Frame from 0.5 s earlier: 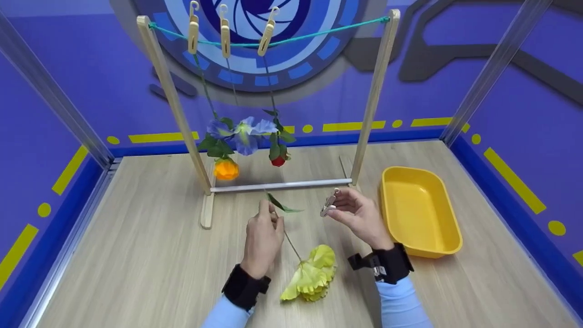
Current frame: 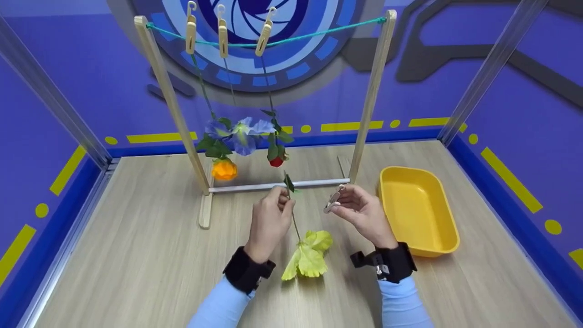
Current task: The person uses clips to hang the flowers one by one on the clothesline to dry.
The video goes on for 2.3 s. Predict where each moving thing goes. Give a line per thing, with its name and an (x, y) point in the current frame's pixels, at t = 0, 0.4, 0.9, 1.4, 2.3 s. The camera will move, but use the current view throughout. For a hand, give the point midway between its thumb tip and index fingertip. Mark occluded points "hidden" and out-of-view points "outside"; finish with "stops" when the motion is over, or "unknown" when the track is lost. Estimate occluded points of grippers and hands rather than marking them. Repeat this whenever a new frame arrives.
yellow artificial flower: (307, 252) (305, 230) (303, 213) (305, 189) (311, 157)
beige clip with hook: (333, 200) (343, 195) (352, 164) (356, 114) (333, 24)
left hand: (296, 202) (308, 186) (312, 166) (317, 136) (313, 100)
right hand: (337, 205) (346, 199) (355, 170) (356, 122) (335, 27)

